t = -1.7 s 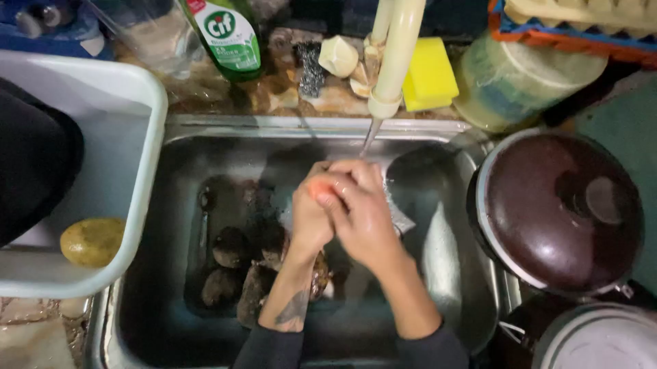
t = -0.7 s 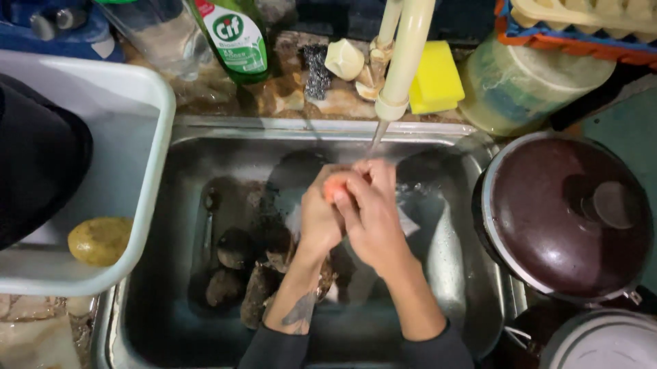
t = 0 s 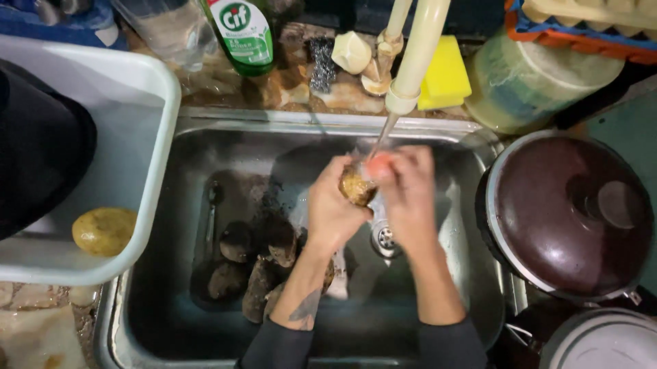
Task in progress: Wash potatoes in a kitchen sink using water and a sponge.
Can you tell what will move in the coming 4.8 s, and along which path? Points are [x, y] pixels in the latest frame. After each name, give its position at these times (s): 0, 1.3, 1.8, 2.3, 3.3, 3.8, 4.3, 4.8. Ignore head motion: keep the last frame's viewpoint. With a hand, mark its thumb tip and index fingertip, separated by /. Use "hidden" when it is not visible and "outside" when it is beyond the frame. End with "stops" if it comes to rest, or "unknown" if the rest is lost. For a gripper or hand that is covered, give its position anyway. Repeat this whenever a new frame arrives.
yellow-brown potato: [356, 186] [353, 181] [351, 182] [342, 182] [359, 184] [348, 184] [347, 181] [334, 170]
small orange scrub brush: [379, 167] [371, 168] [373, 169] [357, 175] [380, 168] [392, 156] [363, 167] [340, 190]
left hand: [373, 207]/[361, 165] [369, 185]/[356, 159] [367, 197]/[354, 160] [366, 181]/[355, 158] [371, 196]/[363, 163] [327, 151]/[348, 148] [327, 157]/[342, 147] [312, 162]/[331, 153]
right hand: [379, 170]/[381, 161] [369, 177]/[373, 161] [375, 176]/[374, 162] [353, 180]/[359, 166] [379, 167]/[380, 162] [389, 160]/[387, 154] [363, 173]/[366, 161] [342, 199]/[341, 183]

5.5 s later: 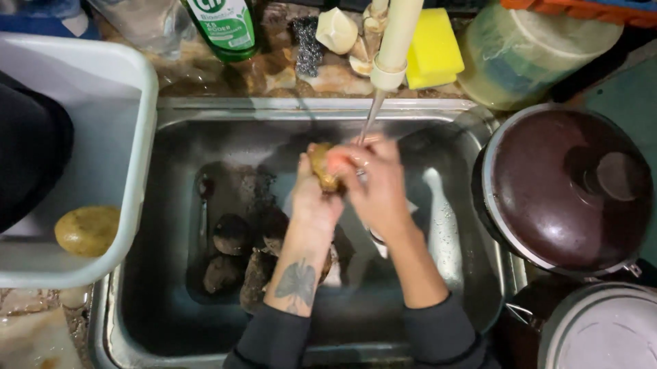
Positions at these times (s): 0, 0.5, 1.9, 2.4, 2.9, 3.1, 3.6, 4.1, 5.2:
yellow-brown potato: [324, 167] [319, 159] [328, 172] [343, 175] [331, 170] [326, 165] [322, 167] [326, 170] [342, 179]
small orange scrub brush: [340, 162] [356, 163] [338, 170] [353, 148] [350, 169] [329, 180] [329, 187] [351, 182] [360, 154]
left hand: [302, 155]/[318, 144] [289, 147]/[302, 133] [310, 156]/[327, 146] [326, 149]/[343, 147] [306, 149]/[334, 152] [302, 152]/[334, 153] [297, 154]/[332, 152] [298, 151]/[329, 148] [322, 152]/[344, 150]
right hand: [337, 164]/[337, 153] [360, 172]/[354, 155] [341, 178]/[336, 161] [355, 155]/[359, 143] [346, 172]/[345, 162] [334, 187]/[330, 173] [333, 193]/[328, 179] [357, 191]/[350, 173] [362, 159]/[366, 147]

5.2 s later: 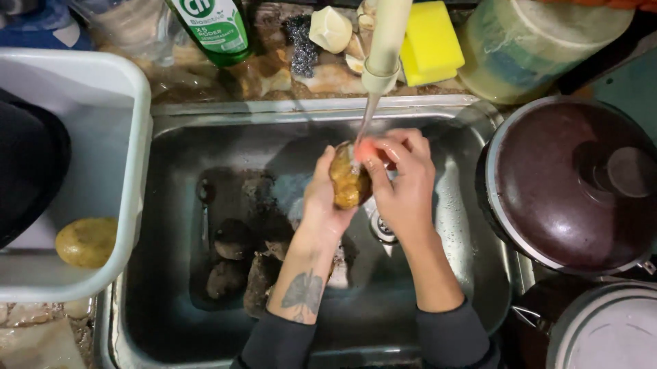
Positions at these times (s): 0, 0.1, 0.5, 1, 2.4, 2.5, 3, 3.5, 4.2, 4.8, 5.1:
yellow-brown potato: [348, 177] [343, 178] [333, 159] [346, 178] [343, 163] [347, 161] [345, 164] [355, 170] [343, 157] [358, 171] [356, 176]
small orange scrub brush: [365, 152] [351, 162] [333, 179] [367, 155] [369, 159] [372, 154] [369, 157] [364, 155] [351, 168] [373, 150] [377, 150]
left hand: [327, 150]/[350, 147] [324, 149]/[347, 151] [318, 149]/[343, 148] [327, 149]/[349, 148] [373, 172]/[344, 139] [380, 177]/[350, 137] [375, 177]/[350, 139] [382, 174]/[359, 143] [370, 179]/[348, 139] [386, 187]/[360, 151] [360, 188]/[350, 152]
right hand: [369, 158]/[372, 145] [353, 168]/[355, 153] [336, 186]/[333, 173] [373, 164]/[371, 147] [369, 165]/[368, 152] [378, 163]/[378, 146] [373, 163]/[370, 149] [368, 164]/[365, 144] [357, 175]/[352, 161] [375, 156]/[377, 143] [377, 154]/[378, 144]

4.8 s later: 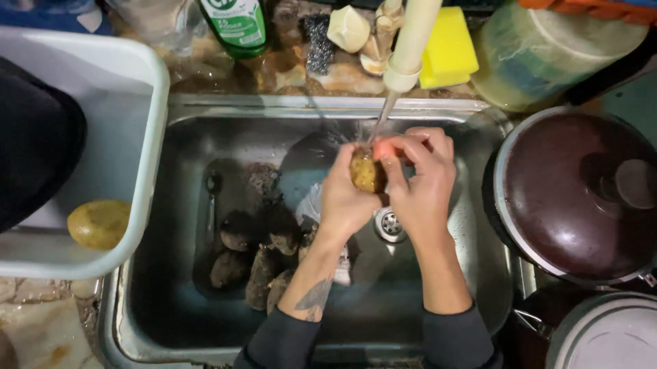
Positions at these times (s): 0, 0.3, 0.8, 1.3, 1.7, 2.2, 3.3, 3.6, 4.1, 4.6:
yellow-brown potato: [366, 170] [364, 175] [356, 174] [358, 170] [352, 166] [344, 160] [356, 179] [350, 169] [348, 176] [340, 168]
small orange scrub brush: [384, 150] [388, 150] [371, 155] [391, 150] [393, 145] [393, 148] [378, 141] [370, 148] [370, 152] [375, 151]
left hand: [394, 187]/[369, 151] [368, 187]/[360, 151] [356, 175]/[350, 143] [348, 186]/[348, 123] [358, 176]/[331, 115] [369, 185]/[348, 134] [363, 200]/[362, 150] [371, 175]/[350, 137] [326, 141]/[345, 140] [317, 134]/[332, 131]
right hand: [385, 156]/[388, 143] [387, 154]/[389, 143] [374, 162]/[375, 147] [387, 153]/[394, 145] [392, 150]/[397, 139] [394, 155]/[393, 139] [383, 148]/[383, 133] [374, 155]/[373, 139] [368, 157]/[370, 144] [374, 154]/[377, 144]

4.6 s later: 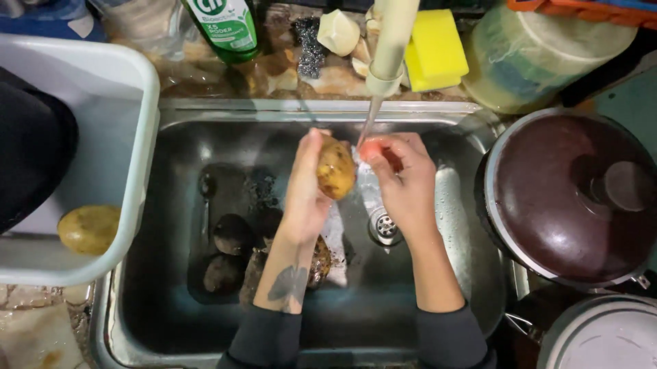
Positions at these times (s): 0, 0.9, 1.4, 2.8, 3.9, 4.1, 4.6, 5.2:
yellow-brown potato: [336, 168] [344, 172] [347, 172] [338, 164] [343, 166] [342, 165] [337, 158] [351, 159]
small orange scrub brush: [370, 152] [358, 161] [351, 159] [377, 153] [364, 166] [354, 169] [376, 167] [393, 154]
left hand: [312, 135]/[327, 132] [317, 136]/[342, 136] [323, 140]/[348, 139] [302, 139]/[338, 141] [331, 146]/[344, 137] [328, 142]/[342, 135] [316, 138]/[329, 126] [341, 155]/[344, 132]
right hand: [369, 154]/[371, 144] [359, 164]/[358, 151] [356, 165]/[353, 149] [376, 157]/[377, 145] [363, 167]/[364, 154] [354, 171]/[355, 157] [375, 173]/[373, 166] [377, 185]/[378, 170]

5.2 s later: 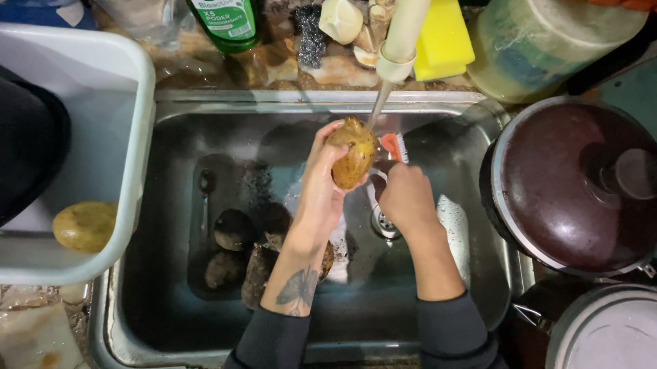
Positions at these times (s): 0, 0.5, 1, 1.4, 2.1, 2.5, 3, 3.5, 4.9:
yellow-brown potato: [351, 153] [356, 156] [353, 154] [350, 152] [359, 169] [349, 170] [334, 159] [339, 152] [349, 147]
left hand: [341, 148]/[344, 125] [342, 150]/[346, 127] [338, 156]/[342, 126] [341, 161]/[343, 127] [356, 143]/[359, 144] [348, 150]/[349, 148] [348, 154]/[344, 139] [314, 131]/[334, 133] [349, 139]/[339, 128]
right hand: [377, 180]/[378, 164] [383, 178]/[373, 156] [388, 166]/[394, 134] [362, 150]/[364, 124] [375, 127]/[351, 132] [361, 131]/[342, 134] [351, 135]/[334, 127] [358, 129]/[335, 110] [365, 156]/[355, 109]

